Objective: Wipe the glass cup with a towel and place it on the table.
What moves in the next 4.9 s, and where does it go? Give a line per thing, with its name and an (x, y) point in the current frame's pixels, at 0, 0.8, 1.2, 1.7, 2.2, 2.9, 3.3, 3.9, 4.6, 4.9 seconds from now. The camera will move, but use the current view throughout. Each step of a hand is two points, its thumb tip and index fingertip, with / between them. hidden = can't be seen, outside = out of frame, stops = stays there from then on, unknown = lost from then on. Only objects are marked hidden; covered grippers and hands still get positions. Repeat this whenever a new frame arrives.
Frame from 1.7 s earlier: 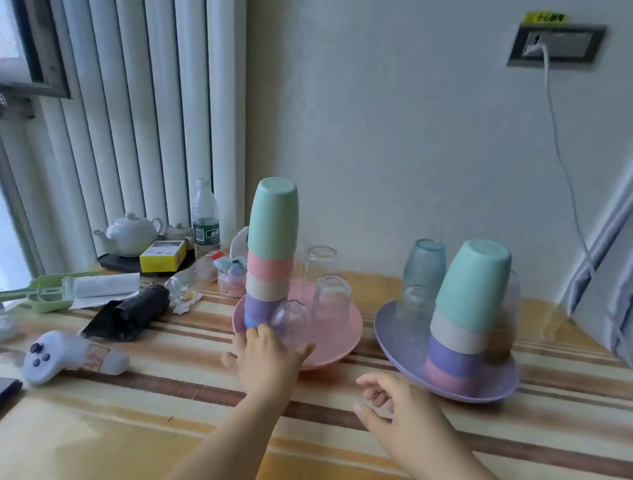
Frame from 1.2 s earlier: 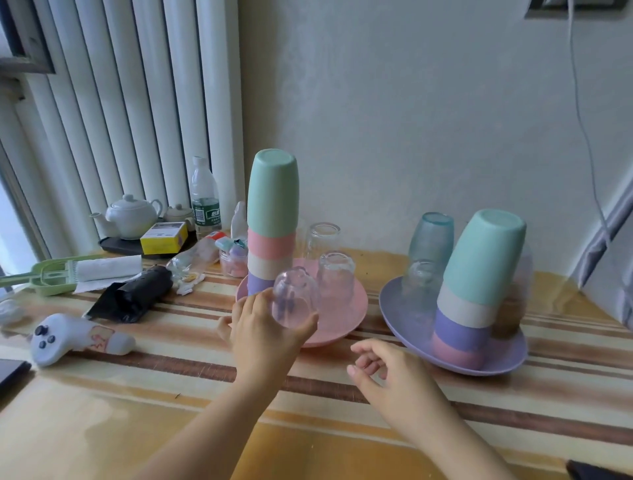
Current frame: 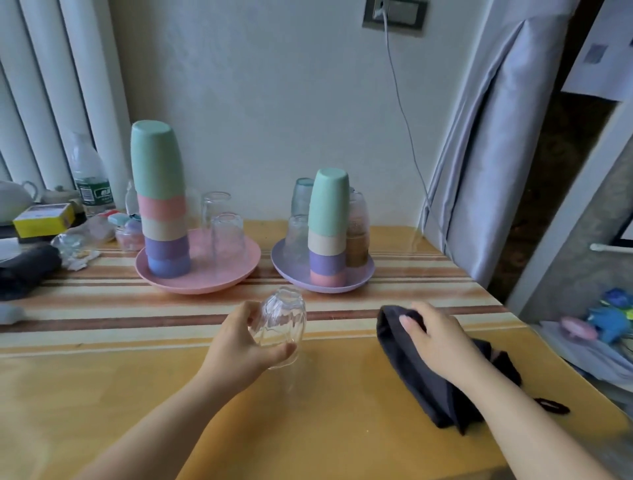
short rounded clear glass: (280, 328) (230, 283) (244, 294) (233, 297) (220, 283) (241, 297) (235, 283) (237, 301) (220, 276) (218, 292)
black and pink towel: (445, 371) (258, 295) (261, 296) (251, 300) (248, 312) (259, 310) (256, 316) (254, 314) (245, 314) (246, 314)
left hand: (295, 347)/(272, 318) (243, 305)/(233, 276) (243, 307)/(241, 274) (243, 303)/(246, 283) (207, 277)/(227, 274) (244, 309)/(247, 289) (224, 281)/(228, 276) (244, 308)/(244, 285) (200, 273)/(213, 271) (239, 311)/(238, 281)
right hand: (402, 313)/(402, 316) (236, 270)/(246, 253) (277, 273)/(249, 273) (253, 266)/(250, 258) (253, 283)/(241, 272) (259, 268)/(250, 263) (258, 274)/(251, 265) (262, 282)/(255, 269) (247, 285)/(241, 269) (236, 282)/(234, 259)

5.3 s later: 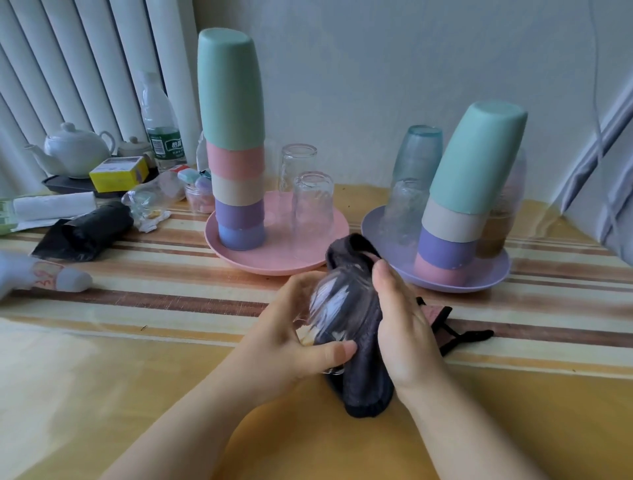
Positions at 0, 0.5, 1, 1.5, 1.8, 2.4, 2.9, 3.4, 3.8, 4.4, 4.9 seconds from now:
short rounded clear glass: (334, 317) (306, 260) (325, 292) (297, 259) (297, 266) (306, 280) (256, 272) (160, 249) stops
tall textured clear glass: (313, 206) (313, 206) (313, 206) (313, 206) (313, 206) (313, 206) (313, 206) (313, 206) (313, 206) (319, 204) (312, 171)
black and pink towel: (371, 332) (355, 336) (367, 340) (355, 344) (360, 345) (356, 345) (369, 347) (366, 336) (363, 348) (370, 333) (367, 330)
left hand: (357, 350)/(340, 279) (291, 269)/(295, 260) (335, 309)/(340, 279) (285, 266)/(305, 252) (282, 253)/(304, 252) (320, 301)/(303, 268) (279, 284)/(245, 270) (177, 260)/(152, 240) (178, 255)/(125, 228) (334, 234)/(293, 211) (324, 203)/(302, 185)
right hand: (364, 263)/(342, 263) (346, 284)/(336, 254) (358, 272)/(350, 239) (344, 291)/(332, 261) (320, 299)/(318, 252) (335, 287)/(335, 258) (315, 314)/(303, 276) (316, 311)/(307, 277) (316, 308)/(306, 274) (353, 287)/(346, 270) (351, 283)/(344, 275)

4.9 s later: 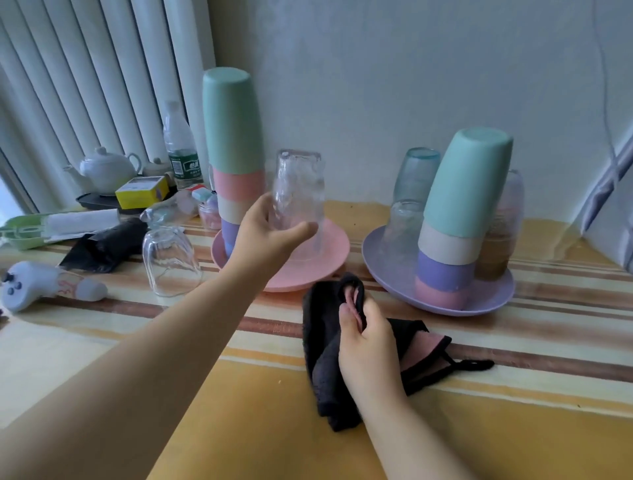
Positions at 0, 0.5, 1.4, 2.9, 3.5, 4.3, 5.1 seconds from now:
tall textured clear glass: (298, 198) (286, 304) (254, 286) (260, 301) (272, 307) (274, 309) (281, 282)
black and pink towel: (356, 351) (352, 357) (343, 367) stops
left hand: (317, 225)/(298, 208) (305, 325)/(309, 291) (264, 285)/(288, 262) (300, 307)/(295, 273) (285, 318)/(293, 284) (305, 326)/(303, 285) (275, 293)/(291, 278)
right hand: (343, 303)/(336, 295) (324, 293)/(325, 261) (305, 313)/(299, 273) (297, 321)/(314, 273) (314, 304)/(307, 273) (312, 312)/(324, 272) (318, 316)/(324, 268)

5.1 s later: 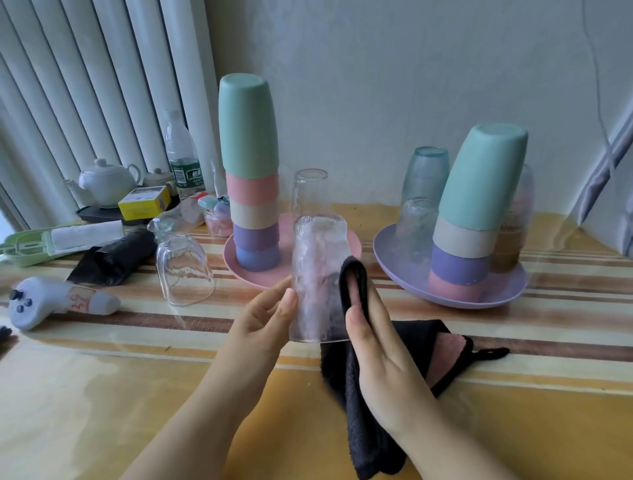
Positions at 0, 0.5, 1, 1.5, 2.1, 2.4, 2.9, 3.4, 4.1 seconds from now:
tall textured clear glass: (320, 279) (356, 325) (319, 282) (346, 316) (323, 292) (317, 295) (312, 294) (315, 283) (288, 278)
black and pink towel: (384, 364) (399, 357) (384, 366) (394, 365) (388, 372) (393, 372) (393, 373) (386, 371) (382, 373)
left hand: (304, 293)/(312, 279) (359, 367)/(362, 308) (319, 306)/(313, 282) (361, 361)/(349, 292) (332, 326)/(333, 281) (332, 325)/(324, 278) (330, 342)/(320, 285) (311, 306)/(309, 271) (313, 311)/(296, 271)
right hand: (352, 313)/(352, 266) (414, 272)/(376, 253) (355, 311)/(353, 264) (385, 283)/(388, 248) (358, 302)/(347, 269) (337, 314)/(349, 265) (350, 302)/(336, 270) (335, 320)/(345, 267) (332, 319)/(327, 280)

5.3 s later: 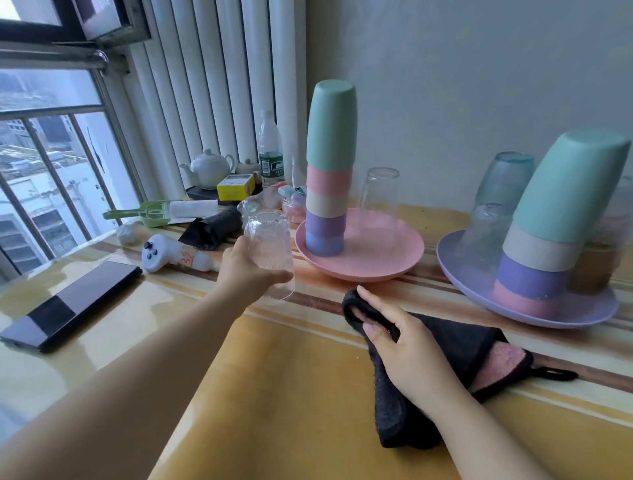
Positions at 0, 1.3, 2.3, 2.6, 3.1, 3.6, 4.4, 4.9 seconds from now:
tall textured clear glass: (270, 253) (265, 254) (265, 254) (265, 254) (268, 252) (271, 237) stops
black and pink towel: (435, 364) (421, 363) (398, 336) (397, 338) (394, 334) (403, 339) (412, 336) (414, 337)
left hand: (293, 274)/(263, 246) (241, 238)/(246, 208) (274, 216)/(282, 197) (237, 245)/(247, 215) (275, 273)/(264, 243) (275, 257)/(255, 232) (395, 227)/(366, 214) (402, 215)/(362, 210)
right hand: (366, 321)/(355, 285) (359, 318)/(347, 283) (338, 288)/(332, 256) (336, 290)/(329, 259) (337, 290)/(328, 259) (339, 290)/(332, 260) (427, 288)/(431, 257) (428, 288)/(429, 259)

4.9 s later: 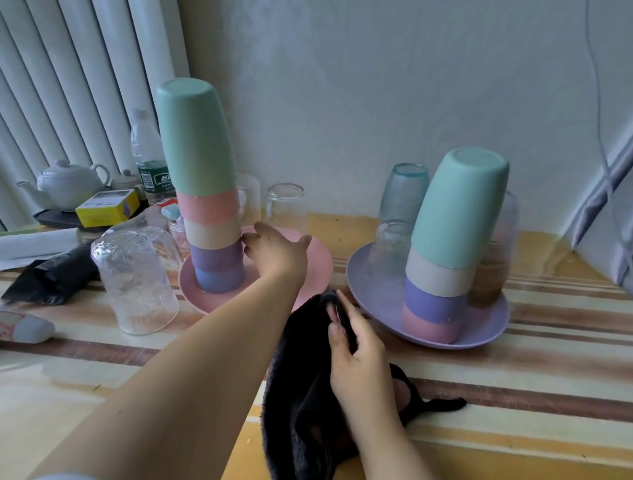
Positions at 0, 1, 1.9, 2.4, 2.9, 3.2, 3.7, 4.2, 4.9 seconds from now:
tall glass with cartoon cat print: (287, 216) (303, 225) (269, 356) (278, 351) (281, 341) (283, 344) (280, 328) (291, 363) (274, 320)
black and pink towel: (318, 391) (314, 387) (316, 409) (319, 416) (312, 414) (319, 410) (312, 407) (333, 400) (309, 413)
left hand: (307, 234)/(263, 230) (329, 241)/(290, 230) (266, 387)/(284, 328) (264, 378)/(272, 319) (296, 378)/(282, 303) (265, 379)/(275, 325) (251, 327)/(259, 303) (278, 401)/(298, 342) (235, 324)/(272, 323)
right hand: (333, 326)/(332, 291) (332, 323)/(333, 291) (302, 318)/(277, 298) (309, 317)/(296, 292) (322, 325)/(323, 279) (322, 312)/(262, 327) (324, 326)/(321, 285) (346, 301)/(309, 299) (315, 332)/(328, 283)

